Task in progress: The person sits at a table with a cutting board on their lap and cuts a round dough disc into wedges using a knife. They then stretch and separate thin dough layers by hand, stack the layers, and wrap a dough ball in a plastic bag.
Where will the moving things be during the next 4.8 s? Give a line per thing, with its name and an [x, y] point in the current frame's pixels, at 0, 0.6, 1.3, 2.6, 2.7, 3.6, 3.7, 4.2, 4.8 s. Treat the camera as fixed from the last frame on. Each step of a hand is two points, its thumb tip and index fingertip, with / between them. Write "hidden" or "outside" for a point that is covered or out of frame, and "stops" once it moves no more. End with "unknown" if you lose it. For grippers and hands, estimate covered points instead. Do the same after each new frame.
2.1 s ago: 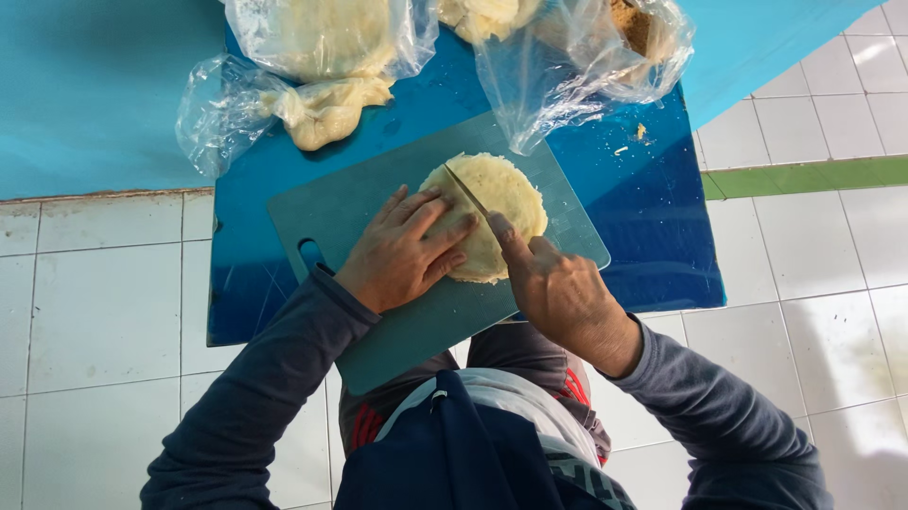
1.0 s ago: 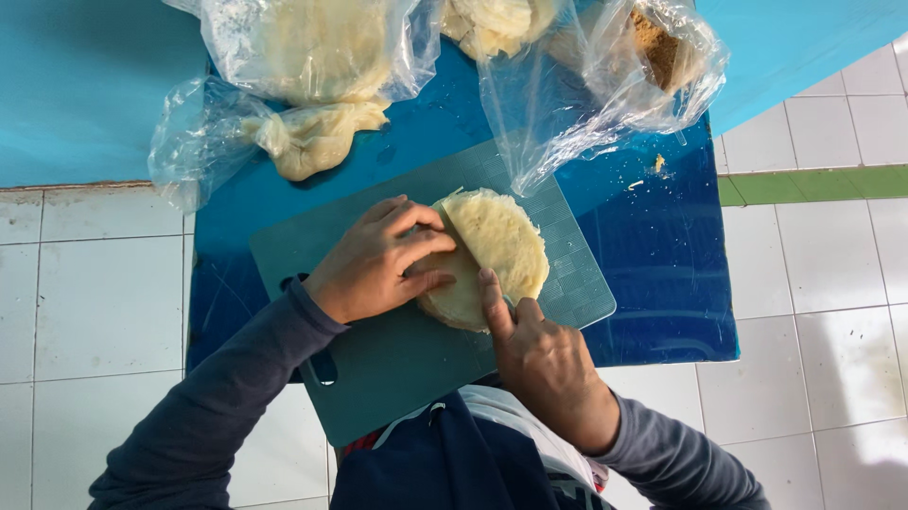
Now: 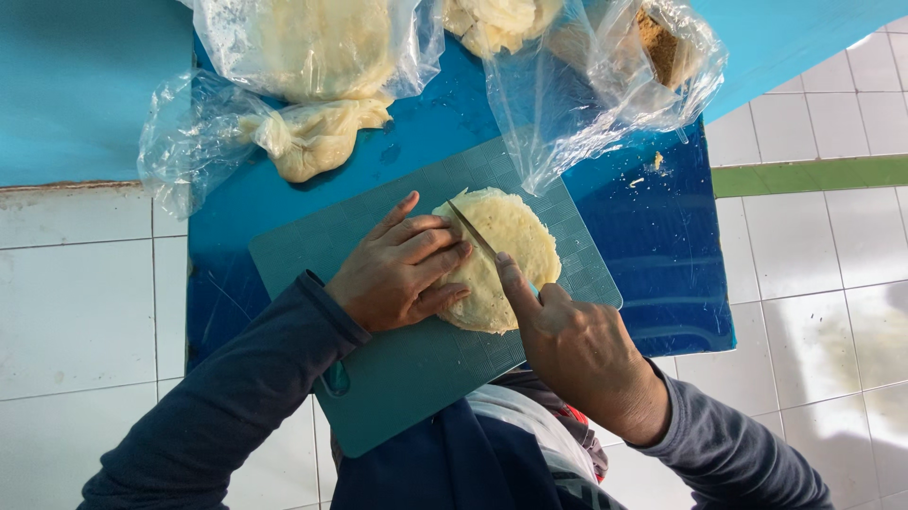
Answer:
small kitchen knife: [490, 251] [488, 244] [466, 229] [474, 240] [474, 236] [479, 247] [475, 244] [481, 261] [492, 283]
left hand: [462, 297]/[468, 250] [472, 306]/[470, 251] [463, 304]/[457, 247] [438, 285]/[475, 231] [437, 277]/[479, 228] [437, 279]/[488, 223] [439, 274]/[489, 218] [433, 275]/[480, 219] [432, 284]/[480, 229]
right hand: [530, 310]/[514, 254] [544, 303]/[506, 242] [525, 295]/[483, 228] [506, 293]/[496, 247] [510, 292]/[494, 236] [515, 292]/[505, 247] [514, 291]/[501, 248] [515, 309]/[519, 288] [532, 337]/[525, 296]

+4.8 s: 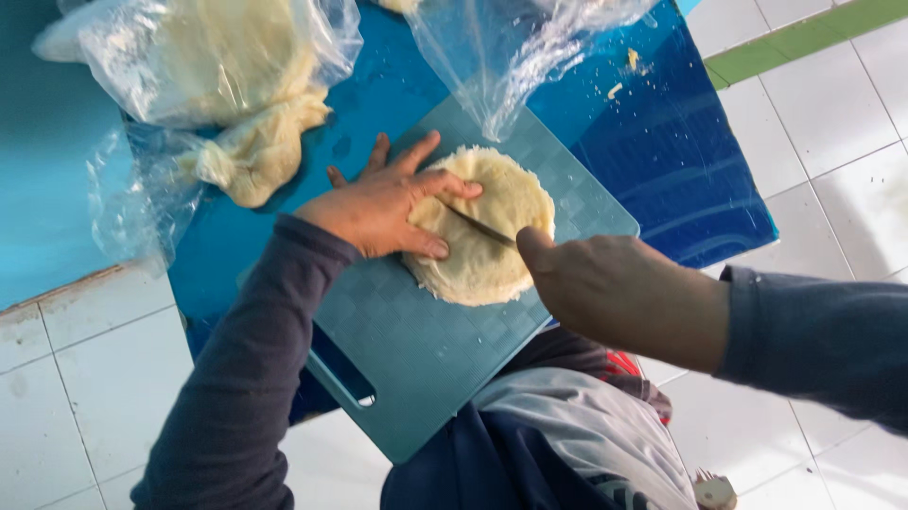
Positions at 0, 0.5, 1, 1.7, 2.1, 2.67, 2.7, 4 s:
small kitchen knife: [504, 241] [501, 243] [509, 258] [532, 288] [534, 289] [539, 299] [538, 299] [516, 269]
left hand: [444, 263]/[476, 192] [446, 261]/[472, 191] [448, 275]/[475, 205] [449, 284]/[477, 216] [454, 278]/[475, 215] [492, 314]/[521, 247] [493, 314]/[521, 248] [477, 285]/[490, 218]
right hand: [563, 284]/[542, 244] [560, 292]/[548, 254] [556, 305]/[547, 265] [586, 330]/[580, 314] [582, 319]/[578, 313] [574, 338]/[576, 321] [576, 338]/[575, 321] [564, 304]/[559, 293]

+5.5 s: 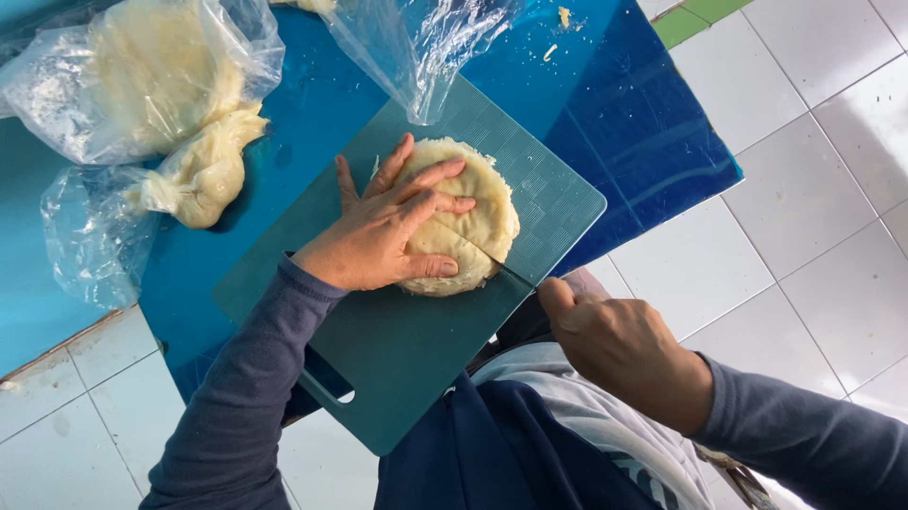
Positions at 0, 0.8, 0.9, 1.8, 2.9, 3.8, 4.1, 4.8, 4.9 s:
small kitchen knife: [526, 282] [484, 242] [480, 241] [539, 281] [465, 231] [617, 211] [587, 219] [512, 176] [496, 198]
left hand: [456, 275]/[464, 213] [459, 274]/[456, 161] [460, 276]/[457, 163] [457, 266]/[456, 163] [459, 278]/[455, 165] [405, 231]/[372, 143] [322, 229]/[290, 186] [411, 208]/[348, 195] [408, 209]/[344, 195]
right hand: [570, 298]/[569, 310] [563, 294]/[493, 238] [559, 295]/[487, 240] [629, 338]/[559, 278] [536, 280]/[471, 229] [627, 249]/[629, 201] [599, 254]/[597, 234] [539, 204]/[527, 159] [519, 224]/[502, 173]

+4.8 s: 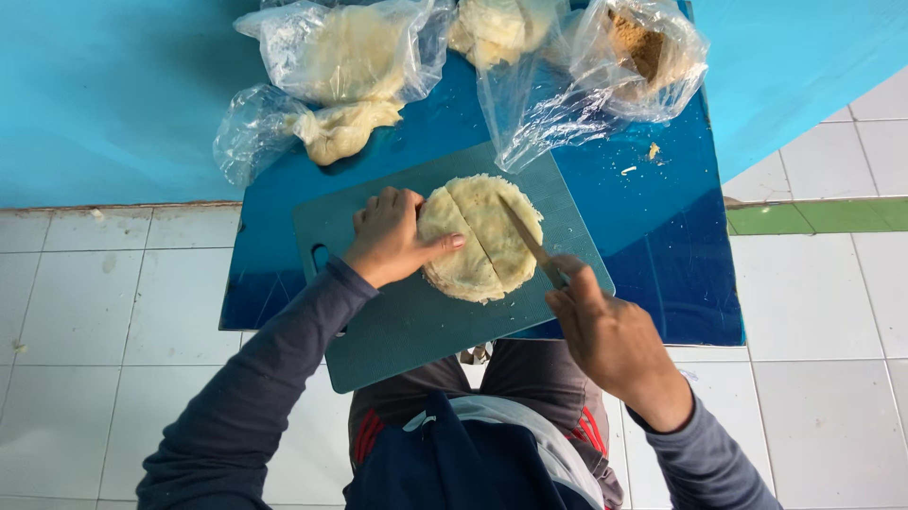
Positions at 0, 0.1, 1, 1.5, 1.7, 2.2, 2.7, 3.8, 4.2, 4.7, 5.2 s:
small kitchen knife: [545, 262] [524, 271] [518, 290] [477, 241] [475, 235] [472, 229] [484, 255] [545, 356] [502, 304] [459, 273] [495, 327]
half-round stack of dough sheets: [453, 251] [453, 251] [453, 251] [453, 251] [453, 251] [453, 251] [450, 265] [457, 278] [446, 281] stops
left hand: [459, 244]/[419, 210] [457, 244]/[416, 208] [449, 245]/[430, 198] [450, 223]/[430, 204] [455, 222]/[433, 204] [458, 221]/[436, 206] [457, 224]/[437, 203] [431, 241]/[422, 221] [421, 242]/[419, 227] [424, 246]/[415, 231] [420, 250]/[413, 234]
right hand: [553, 294]/[562, 255] [531, 301]/[538, 256] [518, 310]/[526, 273] [494, 293]/[497, 241] [502, 289]/[493, 238] [504, 286]/[492, 246] [508, 306]/[496, 263] [589, 433]/[582, 375] [522, 340]/[519, 286] [477, 326]/[472, 278] [543, 387]/[514, 331]

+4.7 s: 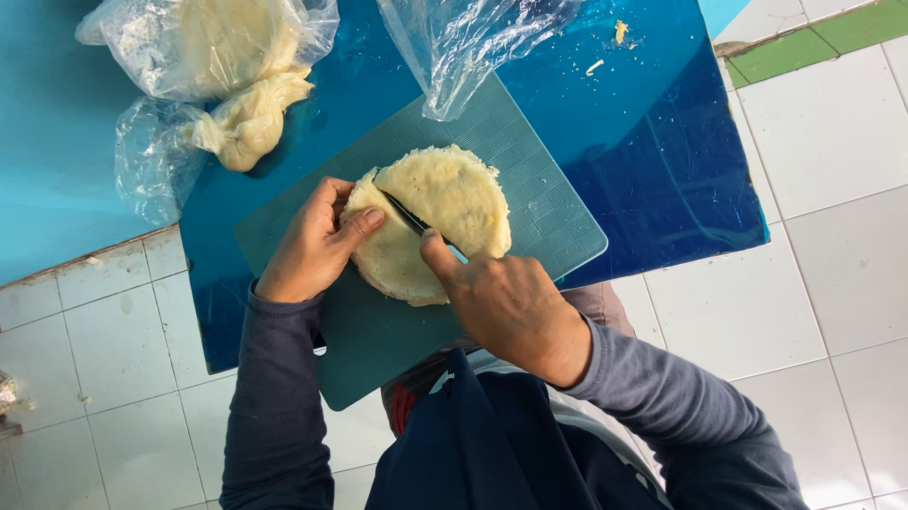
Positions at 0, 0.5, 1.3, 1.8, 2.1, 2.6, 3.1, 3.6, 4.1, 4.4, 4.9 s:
small kitchen knife: [424, 231] [477, 280] [632, 262] [643, 255] [639, 263] [631, 264] [643, 259] [513, 226] [498, 209] [499, 212] [504, 220]
half-round stack of dough sheets: [455, 197] [455, 197] [455, 197] [466, 185] [464, 190] [447, 209] [466, 165] [463, 179] [473, 197] stops
half-round stack of dough sheets: [396, 255] [399, 258] [311, 282] stops
left hand: [379, 210]/[369, 195] [377, 216]/[366, 199] [322, 187]/[275, 140] [445, 185]/[445, 128] [444, 192]/[450, 124] [446, 210]/[438, 168] [467, 180]/[423, 137] [449, 199]/[403, 153] [452, 208]/[414, 156] [433, 211]/[456, 124] [436, 238]/[484, 160]
right hand: [460, 281]/[440, 232] [544, 329]/[499, 278] [654, 291]/[655, 242] [665, 276]/[661, 242] [660, 286]/[659, 245] [650, 290]/[651, 248] [657, 283]/[661, 238] [522, 251]/[531, 225] [509, 240]/[526, 217] [513, 243]/[535, 240] [513, 247]/[539, 235]

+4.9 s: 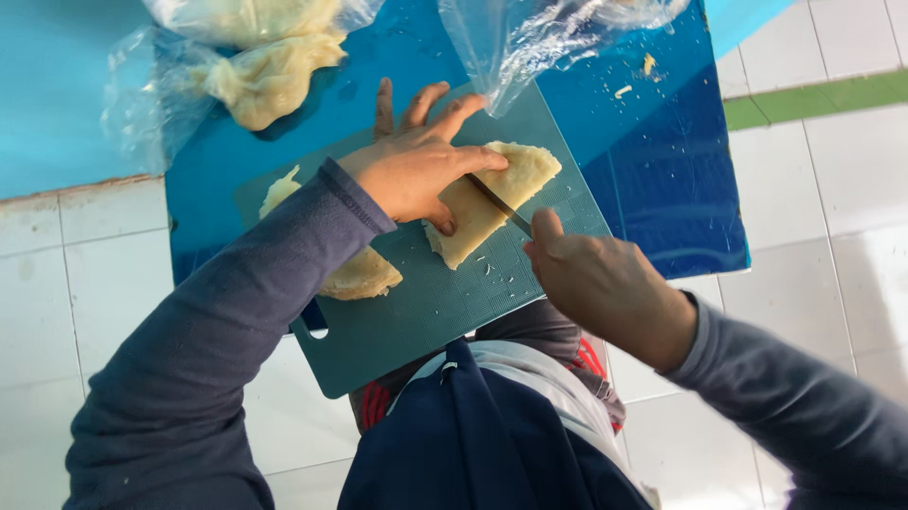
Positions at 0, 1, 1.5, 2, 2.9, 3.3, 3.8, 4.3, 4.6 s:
small kitchen knife: [522, 224] [502, 224] [516, 241] [492, 215] [500, 227] [504, 223] [531, 252] [618, 312] [527, 235]
left hand: [440, 234]/[499, 165] [451, 250]/[506, 180] [439, 236]/[500, 165] [433, 226]/[487, 158] [433, 227]/[492, 155] [464, 219]/[482, 160] [464, 216]/[495, 143] [480, 234]/[475, 162] [476, 240]/[469, 210]
right hand: [527, 250]/[555, 242] [512, 253]/[532, 247] [542, 273]/[554, 274] [529, 244]/[531, 244] [533, 249]/[536, 254] [532, 245]/[535, 246] [564, 275]/[568, 285] [629, 359]/[645, 289] [553, 288]/[548, 233]

